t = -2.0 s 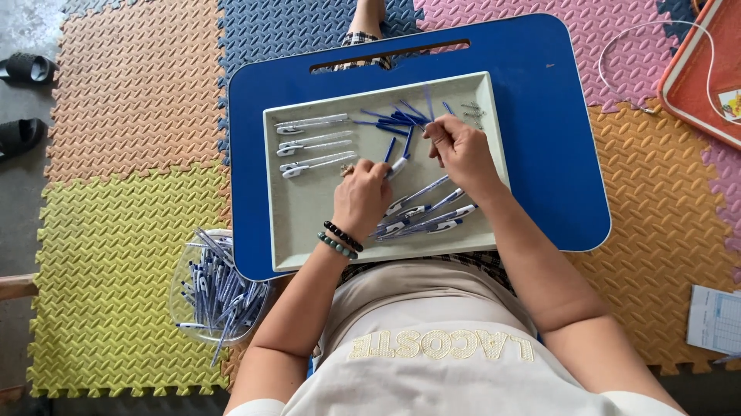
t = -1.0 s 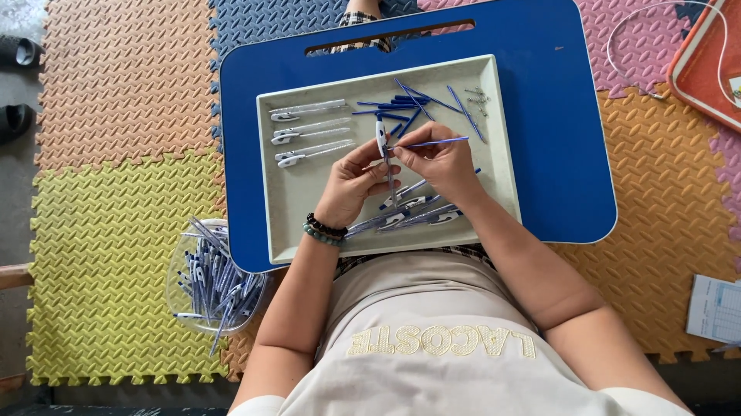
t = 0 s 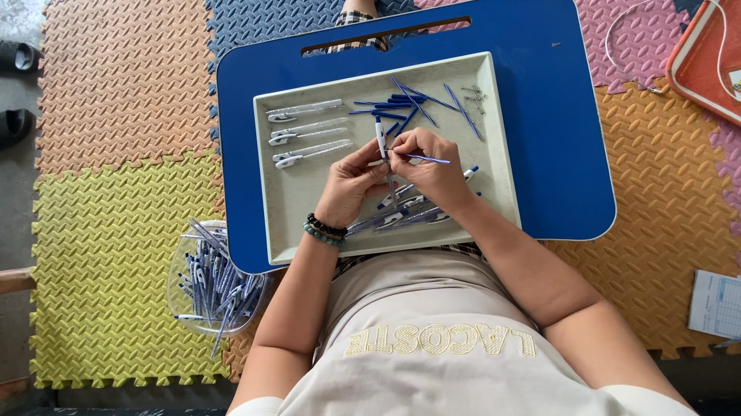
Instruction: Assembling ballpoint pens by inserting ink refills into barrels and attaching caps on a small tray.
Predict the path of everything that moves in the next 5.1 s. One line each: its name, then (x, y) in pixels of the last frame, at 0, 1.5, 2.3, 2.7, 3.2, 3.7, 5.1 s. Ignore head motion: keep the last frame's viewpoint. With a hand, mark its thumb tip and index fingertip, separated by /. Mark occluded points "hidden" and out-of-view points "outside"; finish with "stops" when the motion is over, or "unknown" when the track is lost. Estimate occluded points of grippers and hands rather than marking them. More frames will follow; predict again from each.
clear pen barrel with white clip: (386, 162) (392, 185) (380, 183) (379, 187) (354, 184) (346, 164) (308, 169)
thin blue ink refill: (421, 158) (459, 103) (431, 116) (409, 123) hidden hidden hidden
thin blue ink refill: hidden hidden (383, 129) (387, 130) (404, 133) (405, 139) (401, 142)
short blue pen plunger: hidden (411, 122) (405, 176) stops
left hand: (385, 167)/(380, 137) (388, 186)/(394, 159) (376, 173)/(373, 129) (375, 173)/(376, 133) (357, 164)/(372, 153) (346, 157)/(362, 150) (366, 198)/(361, 193)
right hand: (391, 155)/(397, 153) (421, 94)/(412, 94) (397, 124)/(424, 84) (405, 105)/(407, 87) (415, 119)/(403, 127) (412, 125)/(406, 136) (395, 146)/(400, 141)

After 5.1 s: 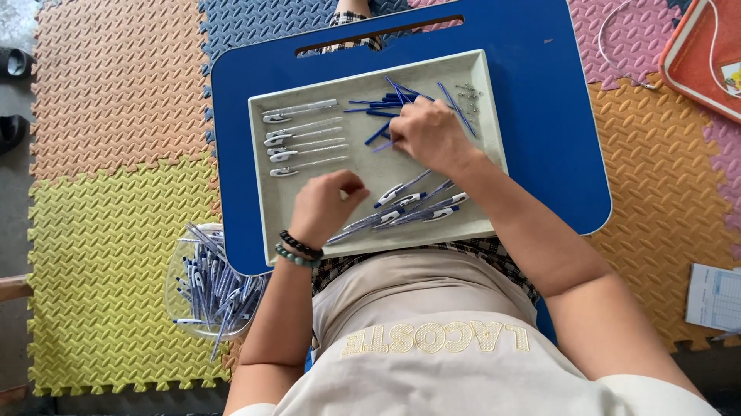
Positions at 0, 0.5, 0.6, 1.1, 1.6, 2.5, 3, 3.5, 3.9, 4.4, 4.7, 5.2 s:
clear pen barrel with white clip: (403, 187) (426, 174) (416, 177) (365, 157) (374, 158) (379, 158) (381, 158) (382, 168) (389, 182) (383, 184) (373, 179) (367, 177)
thin blue ink refill: (399, 138) (456, 62) (438, 76) (419, 74) (414, 138) (418, 155) (412, 162) (436, 130) (451, 120) (488, 97) (433, 109) (354, 135)
short blue pen plunger: hidden hidden hidden hidden hidden hidden hidden hidden (404, 137) (433, 125) (382, 165) (382, 165)
left hand: (364, 194)/(359, 189) (397, 202)/(391, 191) (388, 199)/(383, 188) (345, 129)/(350, 112) (368, 147)/(367, 121) (382, 165)/(369, 122) (383, 164)/(369, 124) (384, 170)/(379, 133) (388, 183)/(392, 147) (383, 179)/(387, 134) (369, 166)/(371, 129) (365, 158)/(374, 137)
right hand: (393, 142)/(398, 137) (440, 86)/(440, 81) (427, 103)/(428, 98) (409, 106)/(414, 122) (383, 152)/(387, 144) (386, 163)/(392, 155) (385, 158)/(392, 160) (396, 135)/(400, 125) (403, 128)/(402, 133) (437, 99)/(456, 79) (398, 138)/(418, 94) (395, 127)/(384, 124)

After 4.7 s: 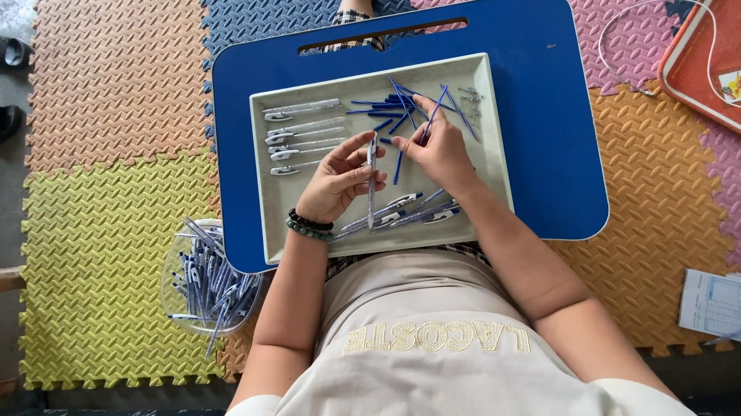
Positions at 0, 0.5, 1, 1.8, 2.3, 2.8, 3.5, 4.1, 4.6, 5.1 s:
clear pen barrel with white clip: (372, 181) (366, 179) (333, 174) (335, 174) (318, 171) (318, 166) (304, 165) stops
clear pen barrel with white clip: (382, 210) (382, 210) (382, 210) (382, 210) (382, 210) (382, 210) (387, 206) (378, 159) stops
thin blue ink refill: (434, 113) (354, 137) stops
thin blue ink refill: hidden hidden (389, 146) (400, 136) (508, 68) (471, 101) (410, 104) (418, 116) (412, 130) (413, 153)
left hand: (367, 168)/(369, 131) (363, 160)/(373, 139) (341, 155)/(360, 148) (341, 156)/(361, 150) (305, 171)/(293, 176) (315, 173)/(305, 165) (393, 209)/(390, 198) (381, 159)/(376, 131) stops
right hand: (397, 141)/(417, 96) (393, 129)/(383, 126) (406, 126)/(398, 133) (419, 121)/(409, 124) (507, 60)/(505, 64) (468, 113)/(475, 108) (409, 111)/(410, 123) (393, 131)/(396, 126) (387, 151)/(392, 139) (384, 154)/(394, 150)

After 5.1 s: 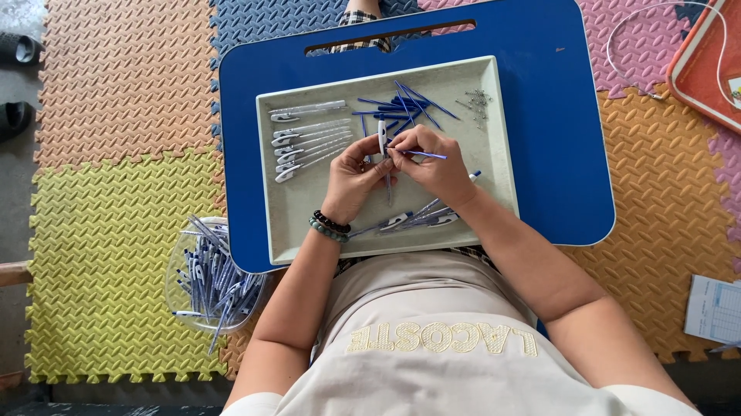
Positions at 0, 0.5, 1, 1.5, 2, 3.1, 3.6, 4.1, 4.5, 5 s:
clear pen barrel with white clip: (386, 161) (385, 160) (385, 160) (386, 161) (396, 177) (381, 182) (353, 180) (342, 178) (347, 177) (346, 146)
thin blue ink refill: (419, 154) (412, 170) (419, 164) (416, 168) (452, 131) (411, 130) hidden hidden hidden hidden
short blue pen plunger: hidden hidden hidden hidden (405, 134) (400, 159) stops
left hand: (390, 160)/(380, 135) (392, 161)/(379, 134) (391, 162)/(379, 137) (390, 164)/(381, 138) (399, 180)/(398, 152) (385, 169)/(384, 134) (363, 153)/(373, 149) (352, 150)/(359, 153) (356, 152)/(363, 156) (363, 150)/(369, 144)
right hand: (390, 155)/(400, 150) (393, 159)/(398, 161) (391, 157)/(403, 159) (388, 156)/(400, 160) (404, 131)/(407, 138) (402, 125)/(416, 89) (393, 142)/(387, 156) (433, 108)/(410, 120) (417, 125)/(405, 130) (418, 124)/(413, 135)

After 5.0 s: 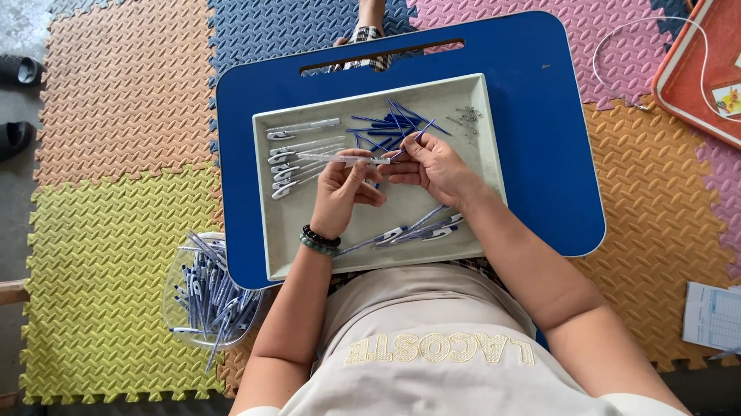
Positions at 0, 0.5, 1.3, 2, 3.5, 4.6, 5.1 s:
clear pen barrel with white clip: (343, 158) (311, 173) (323, 159) (320, 183) (305, 186) stops
clear pen barrel with white clip: (369, 242) (369, 242) (369, 242) (369, 242) (377, 237) (361, 164) (367, 160)
thin blue ink refill: (412, 140) (421, 135) (422, 132) (453, 121) (462, 129) (467, 115) (414, 137)
left hand: (359, 163)/(365, 156) (336, 171)/(330, 162) (339, 174)/(334, 172) (309, 193)/(315, 180) (374, 254)/(371, 233) (365, 179)/(359, 145) (376, 170)/(371, 140)
right hand: (412, 137)/(407, 147) (420, 130)/(414, 138) (421, 126)/(416, 134) (441, 132)/(443, 133) (460, 140)/(460, 137) (459, 123)/(461, 135) (381, 152)/(387, 147)

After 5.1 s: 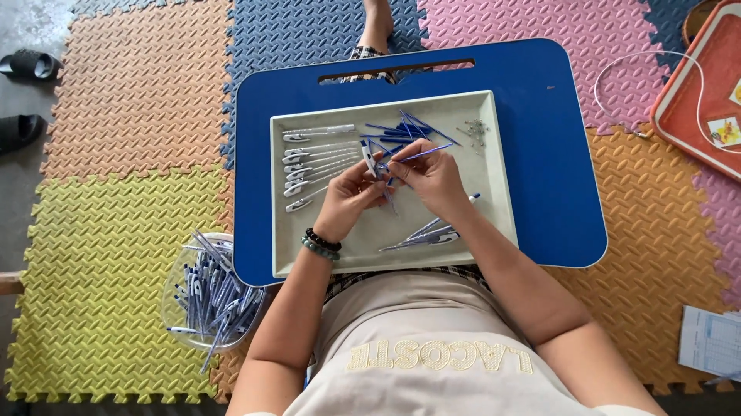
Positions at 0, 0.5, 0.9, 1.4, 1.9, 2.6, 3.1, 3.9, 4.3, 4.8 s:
clear pen barrel with white clip: (376, 173) (379, 175) (379, 175) (380, 175) (385, 189) (387, 208) (379, 199) (374, 199) (357, 182) (310, 163)
thin blue ink refill: (423, 154) (415, 167) (416, 170) (411, 176) (436, 151) (488, 105) hidden hidden hidden hidden
thin blue ink refill: hidden hidden hidden hidden hidden (409, 158) (394, 145) (421, 138) (538, 63) (495, 105)
short blue pen plunger: hidden hidden hidden hidden (396, 146) (440, 117) (422, 180) stops
left hand: (383, 184)/(379, 155) (384, 184)/(380, 154) (386, 185)/(382, 156) (384, 187)/(381, 156) (385, 193)/(383, 160) (385, 216)/(394, 181) (379, 206)/(382, 160) (373, 190)/(384, 178) (356, 191)/(362, 170) (306, 155)/(278, 126)
right hand: (390, 166)/(396, 162) (383, 175)/(393, 169) (384, 176)/(395, 171) (383, 175)/(395, 173) (404, 151)/(407, 138) (451, 94)/(442, 101) (401, 141)/(416, 116) (423, 131)/(414, 139) (530, 63)/(520, 58) (490, 103)/(486, 109)

